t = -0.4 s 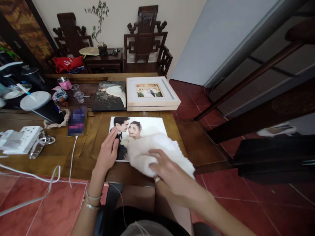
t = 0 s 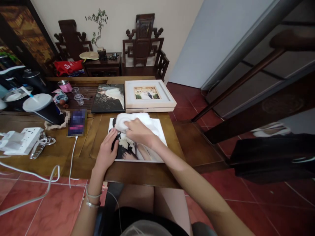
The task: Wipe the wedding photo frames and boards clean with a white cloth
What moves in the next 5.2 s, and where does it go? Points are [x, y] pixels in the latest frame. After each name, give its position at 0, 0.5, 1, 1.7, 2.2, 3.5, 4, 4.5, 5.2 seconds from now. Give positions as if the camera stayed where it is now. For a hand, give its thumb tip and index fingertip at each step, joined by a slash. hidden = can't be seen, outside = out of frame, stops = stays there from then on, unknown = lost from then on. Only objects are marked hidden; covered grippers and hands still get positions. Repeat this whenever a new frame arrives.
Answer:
white fluffy cloth: [134, 123] [156, 123] [161, 159] [165, 150] [156, 125] [162, 162] [145, 118] [152, 157] [153, 159]
right hand: [129, 130]/[125, 132] [151, 126]/[147, 129] [160, 175]/[150, 177] [161, 171]/[152, 172] [153, 127]/[151, 131] [162, 184]/[149, 184] [140, 127]/[136, 128] [149, 170]/[142, 172] [155, 187]/[141, 183]

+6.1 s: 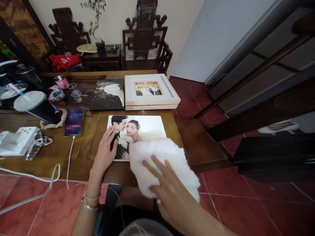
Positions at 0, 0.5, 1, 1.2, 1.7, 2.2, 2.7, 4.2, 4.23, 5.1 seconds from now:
white fluffy cloth: [163, 167] [139, 118] [157, 167] [163, 138] [145, 154] [128, 119] [158, 119] [159, 146] [156, 140] [147, 135]
right hand: [163, 198]/[148, 194] [134, 129]/[128, 129] [166, 193]/[149, 191] [158, 152]/[148, 151] [149, 178]/[136, 177] [123, 127]/[119, 129] [158, 127]/[153, 129] [165, 161]/[154, 160] [161, 153]/[151, 153] [144, 146]/[137, 147]

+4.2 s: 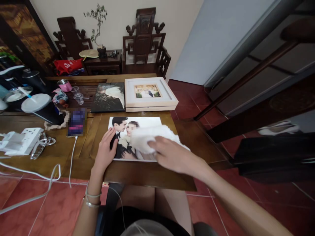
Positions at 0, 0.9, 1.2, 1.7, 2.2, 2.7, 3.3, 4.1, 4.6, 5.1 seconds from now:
white fluffy cloth: [156, 139] [147, 135] [141, 125] [151, 157] [134, 137] [163, 135] [144, 119] [154, 130] [157, 152] [141, 120]
left hand: [117, 139]/[118, 129] [117, 140]/[118, 128] [117, 139]/[118, 127] [117, 140]/[118, 128] [109, 139]/[112, 126] [118, 140]/[119, 131] stops
right hand: [160, 152]/[151, 152] [144, 145]/[137, 146] [134, 142]/[127, 139] [164, 169]/[151, 168] [127, 162]/[120, 158] [160, 144]/[155, 146] [139, 125]/[136, 127] [154, 140]/[149, 143] [153, 178]/[141, 173] [133, 131]/[128, 130]

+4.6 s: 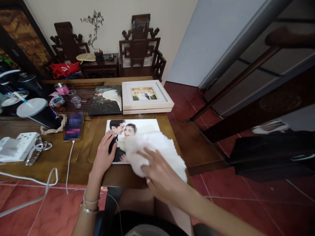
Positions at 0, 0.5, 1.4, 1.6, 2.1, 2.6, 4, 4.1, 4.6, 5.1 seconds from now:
white fluffy cloth: [155, 155] [139, 123] [141, 129] [132, 143] [154, 132] [138, 123] [159, 163] [158, 150] [144, 141] [157, 131]
left hand: [116, 143]/[117, 133] [116, 143]/[117, 133] [111, 142]/[113, 130] [107, 147]/[111, 129] [117, 144]/[118, 133] stops
right hand: [152, 181]/[139, 176] [130, 134]/[125, 133] [131, 146]/[124, 142] [128, 171]/[120, 168] [147, 140]/[141, 142] [135, 130]/[132, 129] [163, 188]/[152, 187] [160, 168]/[152, 168] [140, 162]/[133, 161] [150, 139]/[145, 141]

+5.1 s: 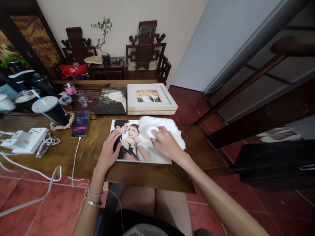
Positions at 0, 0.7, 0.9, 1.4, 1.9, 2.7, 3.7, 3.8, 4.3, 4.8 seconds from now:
white fluffy cloth: [160, 132] [165, 152] [167, 143] [142, 147] [211, 132] [213, 141] [169, 146] [168, 141] [167, 140] [160, 127]
white wedding photo board with gold stand: [139, 141] [138, 141] [139, 141] [138, 141] [169, 132] [138, 141] [137, 137] stops
left hand: [121, 143]/[122, 132] [120, 141]/[121, 133] [121, 142]/[121, 133] [102, 141]/[109, 126] [119, 144]/[115, 132] [112, 134]/[112, 138] [120, 142]/[121, 132] [121, 142]/[121, 133] [121, 141]/[121, 132] [119, 138]/[121, 130]
right hand: [153, 139]/[148, 140] [164, 167]/[159, 170] [157, 156]/[151, 157] [127, 168]/[128, 170] [182, 148]/[189, 145] [196, 156]/[195, 147] [170, 162]/[159, 164] [169, 155]/[158, 155] [167, 159]/[154, 158] [161, 138]/[151, 138]

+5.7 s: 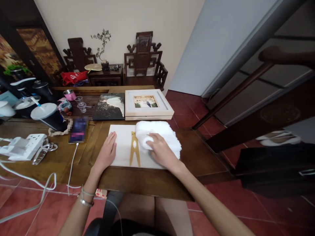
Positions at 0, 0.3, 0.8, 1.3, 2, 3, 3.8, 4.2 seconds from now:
white fluffy cloth: [157, 136] [169, 166] [160, 143] [161, 140] [157, 136] [140, 145] [138, 154] [139, 139]
right hand: [157, 152]/[147, 150] [177, 187]/[160, 186] [161, 161]/[149, 158] [161, 152]/[150, 152] [152, 145]/[142, 143] [134, 163]/[126, 162] [127, 171]/[122, 170] [133, 148]/[125, 145]

